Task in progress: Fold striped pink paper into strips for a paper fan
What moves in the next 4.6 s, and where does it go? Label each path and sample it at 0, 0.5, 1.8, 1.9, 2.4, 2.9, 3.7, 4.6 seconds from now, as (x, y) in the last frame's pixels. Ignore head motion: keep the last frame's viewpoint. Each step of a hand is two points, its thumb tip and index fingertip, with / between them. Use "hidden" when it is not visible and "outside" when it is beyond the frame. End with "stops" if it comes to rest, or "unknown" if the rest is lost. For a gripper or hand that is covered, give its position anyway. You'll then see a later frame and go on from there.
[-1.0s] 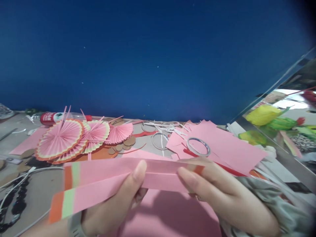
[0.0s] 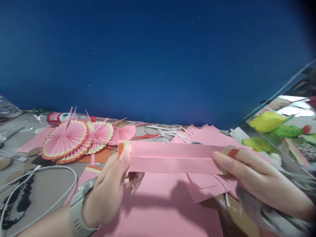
folded pink paper with orange and yellow striped ends: (174, 158) (172, 146) (169, 203) (171, 204) (168, 199) (167, 196) (170, 214) (161, 193)
right hand: (213, 151)/(227, 177) (201, 149)/(205, 160) (173, 179)/(191, 200) (173, 177)/(187, 197) (176, 182)/(182, 201) (179, 188)/(173, 197) (179, 191)/(185, 212) (169, 183)/(169, 189)

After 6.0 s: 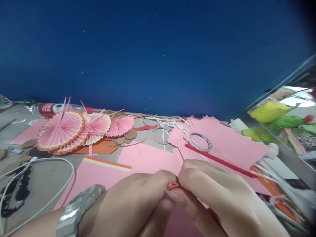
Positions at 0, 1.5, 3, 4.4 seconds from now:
folded pink paper with orange and yellow striped ends: (175, 204) (158, 193) (157, 189) (166, 180)
right hand: (178, 182)/(194, 207) (167, 162)/(176, 185) (165, 150)/(172, 165) (166, 156)/(178, 179)

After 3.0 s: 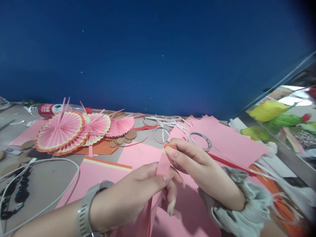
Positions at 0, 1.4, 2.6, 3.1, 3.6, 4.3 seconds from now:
folded pink paper with orange and yellow striped ends: (158, 188) (168, 179) (173, 186) (168, 190) (167, 188) (178, 194)
left hand: (173, 172)/(179, 193) (176, 175)/(182, 197) (180, 179)/(181, 206) (178, 178)/(181, 209) (178, 175)/(171, 213) (191, 194)/outside
right hand: (167, 148)/(174, 163) (167, 155)/(180, 178) (178, 140)/(180, 164) (169, 147)/(173, 169) (168, 148)/(174, 168) (181, 139)/(180, 153)

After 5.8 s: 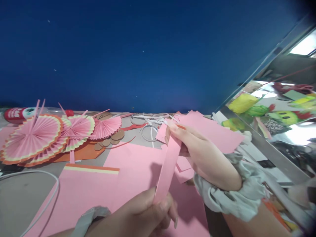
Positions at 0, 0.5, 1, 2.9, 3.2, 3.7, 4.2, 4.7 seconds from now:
folded pink paper with orange and yellow striped ends: (164, 176) (163, 176) (166, 178) (154, 148) (150, 170) (162, 165) (155, 154) (160, 157)
left hand: (170, 197)/(167, 230) (169, 189)/(170, 234) (178, 205)/(186, 234) (110, 154)/(134, 157) (146, 167)/(145, 181) (142, 154)/(136, 169) (138, 147)/(134, 162) (136, 149)/(141, 154)
right hand: (170, 123)/(171, 143) (167, 124)/(165, 141) (170, 122)/(173, 139) (178, 147)/(179, 160) (171, 190)/(170, 185) (165, 162)/(173, 179) (176, 148)/(177, 162) (183, 153)/(175, 163)

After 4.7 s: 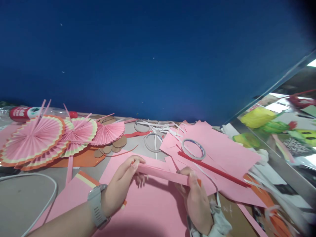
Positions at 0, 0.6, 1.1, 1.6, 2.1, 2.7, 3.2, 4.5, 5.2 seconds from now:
folded pink paper with orange and yellow striped ends: (164, 174) (163, 176) (158, 187) (159, 189) (157, 187) (156, 189) (157, 197) (154, 191) (154, 190)
left hand: (138, 161)/(143, 168) (149, 174)/(153, 173) (165, 210)/(167, 189) (163, 194)/(162, 189) (160, 186)/(158, 185) (162, 189)/(163, 184) (162, 197)/(166, 197) (156, 183)/(154, 210) (161, 190)/(159, 204)
right hand: (190, 171)/(180, 181) (177, 171)/(180, 173) (164, 185)/(162, 170) (160, 183)/(156, 170) (168, 183)/(158, 179) (163, 180)/(165, 192) (160, 185)/(161, 184) stops

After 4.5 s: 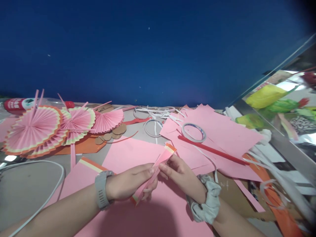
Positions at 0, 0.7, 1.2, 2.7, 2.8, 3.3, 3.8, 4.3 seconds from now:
folded pink paper with orange and yellow striped ends: (154, 171) (154, 170) (154, 169) (148, 178) (148, 178) (144, 186) (145, 189) (143, 184)
left hand: (155, 164)/(154, 187) (161, 170)/(160, 182) (158, 166)/(161, 178) (161, 170)/(162, 181) (161, 170)/(163, 181) (159, 165)/(161, 179) (161, 167)/(158, 179) (160, 168)/(161, 178)
right hand: (160, 163)/(160, 166) (160, 165)/(159, 165) (161, 160)/(162, 170) (162, 156)/(163, 161) (162, 157)/(163, 162) (160, 161)/(162, 167) (158, 161)/(160, 167) (160, 159)/(162, 166)

